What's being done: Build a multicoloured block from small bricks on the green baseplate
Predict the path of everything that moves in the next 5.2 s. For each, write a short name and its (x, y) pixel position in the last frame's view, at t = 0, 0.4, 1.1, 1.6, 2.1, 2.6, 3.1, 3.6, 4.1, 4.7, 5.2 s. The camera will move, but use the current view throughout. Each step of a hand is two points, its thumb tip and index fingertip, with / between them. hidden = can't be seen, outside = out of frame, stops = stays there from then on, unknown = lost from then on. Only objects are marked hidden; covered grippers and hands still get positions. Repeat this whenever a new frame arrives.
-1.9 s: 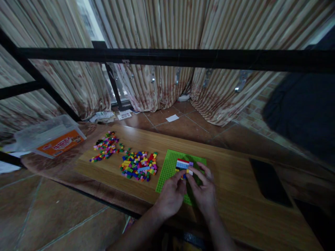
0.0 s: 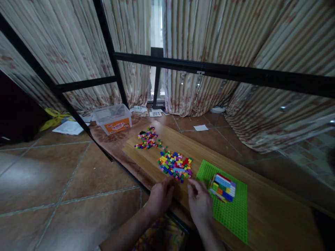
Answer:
small yellow brick: hidden hidden (190, 176) (186, 188) (179, 186) (184, 197) (213, 211) (220, 201) (194, 188) hidden hidden
left hand: (172, 187)/(176, 178) (172, 188)/(176, 179) (183, 180)/(183, 175) (189, 184)/(186, 191) (181, 184)/(180, 185) (186, 196)/(182, 192) (190, 209)/(193, 208) (211, 196)/(214, 196) (183, 191)/(183, 189) (180, 185)/(181, 177) (178, 183)/(181, 178)
right hand: (190, 185)/(188, 180) (188, 177)/(187, 175) (192, 181)/(192, 178) (186, 192)/(182, 187) (188, 185)/(185, 178) (183, 201)/(179, 194) (210, 215)/(208, 209) (220, 204)/(218, 197) (194, 191)/(191, 188) (195, 169)/(191, 166) (194, 164)/(191, 160)

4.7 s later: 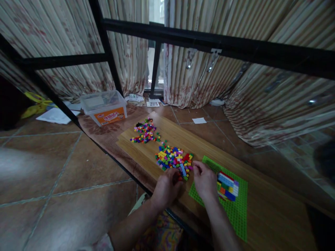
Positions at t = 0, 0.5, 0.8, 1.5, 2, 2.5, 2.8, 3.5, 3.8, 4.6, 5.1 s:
small yellow brick: hidden (194, 158) (190, 164) (180, 173) (185, 175) (192, 178) (201, 185) (241, 203) (230, 186) (229, 186) (226, 185)
left hand: (180, 184)/(181, 174) (178, 182)/(181, 176) (182, 172)/(182, 166) (182, 173)/(180, 177) (185, 175)/(183, 177) (187, 175)/(184, 179) (181, 168)/(182, 170) (210, 191)/(213, 188) (227, 199)/(228, 185) (228, 202)/(229, 186) (226, 203)/(226, 185)
right hand: (196, 166)/(192, 163) (195, 160)/(191, 156) (192, 168)/(190, 162) (191, 178)/(190, 174) (194, 176)/(189, 173) (195, 178)/(191, 183) (206, 185)/(201, 181) (240, 206)/(237, 197) (231, 191)/(230, 183) (236, 188)/(238, 180) (232, 184)/(235, 178)

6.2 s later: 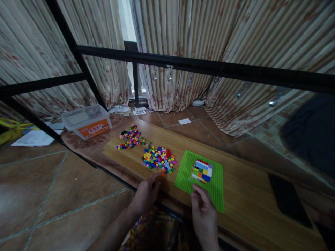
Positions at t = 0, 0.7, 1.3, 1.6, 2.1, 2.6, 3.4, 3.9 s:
small orange brick: (163, 174) (163, 174) (161, 179) (167, 184) (186, 175) (202, 170) hidden hidden
left hand: (159, 183)/(163, 174) (157, 182)/(161, 174) (161, 179)/(164, 183) (166, 181)/(167, 190) (190, 177)/(189, 174) (203, 171)/(205, 170) (203, 172)/(205, 168) (202, 171)/(201, 163)
right hand: (194, 195)/(193, 187) (164, 177)/(164, 174) (164, 181)/(161, 181) (169, 185)/(165, 184) (194, 185)/(193, 179) (217, 185)/(215, 180) (206, 167)/(213, 163) (205, 166)/(208, 162)

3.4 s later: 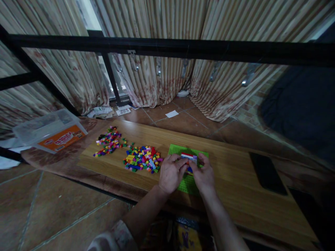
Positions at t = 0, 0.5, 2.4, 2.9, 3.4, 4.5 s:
left hand: (188, 166)/(190, 161) (186, 165)/(185, 156) (154, 154)/(157, 156) (157, 154)/(159, 153) (178, 163)/(180, 163) (181, 163)/(182, 164)
right hand: (191, 160)/(198, 153) (189, 159)/(193, 153) (217, 170)/(215, 168) (216, 170)/(215, 168) (216, 169)/(213, 167) (215, 168)/(212, 167)

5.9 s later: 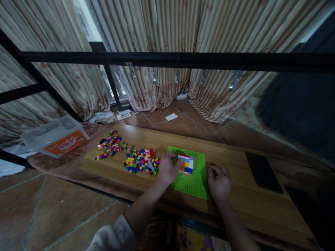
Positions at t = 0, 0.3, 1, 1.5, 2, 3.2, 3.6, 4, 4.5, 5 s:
small green brick: hidden hidden hidden hidden hidden hidden hidden (150, 178) (183, 173) hidden
left hand: (180, 159)/(176, 157) (181, 161)/(179, 158) (157, 174)/(159, 170) (133, 176)/(135, 175) (127, 164)/(129, 163) (124, 164)/(127, 160) (124, 163)/(127, 160) (124, 162)/(126, 159) (152, 175)/(156, 170) (173, 174)/(181, 164)
right hand: (211, 169)/(208, 168) (210, 169)/(208, 168) (210, 170)/(208, 169) (184, 183)/(184, 177) (157, 174)/(158, 168) (140, 177)/(138, 174) (140, 173)/(139, 171) (151, 179)/(149, 177) (182, 175)/(181, 170) (181, 164)/(180, 161)

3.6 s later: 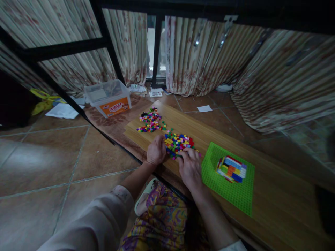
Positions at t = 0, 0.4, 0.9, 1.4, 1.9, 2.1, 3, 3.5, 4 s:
small green brick: hidden (193, 166) (234, 177) hidden hidden hidden hidden hidden hidden
left hand: (163, 141)/(165, 139) (163, 140)/(165, 138) (196, 165)/(200, 161) (216, 172)/(230, 165) (218, 175)/(229, 165) (218, 175)/(229, 164) (206, 174)/(214, 160) (168, 163)/(171, 155) (164, 163)/(170, 155)
right hand: (179, 157)/(177, 154) (194, 168)/(191, 165) (233, 178)/(230, 172) (228, 165)/(227, 161) (241, 166)/(241, 160) (234, 163)/(241, 157) (246, 172)/(250, 166) (202, 176)/(200, 170) (174, 159)/(172, 157)

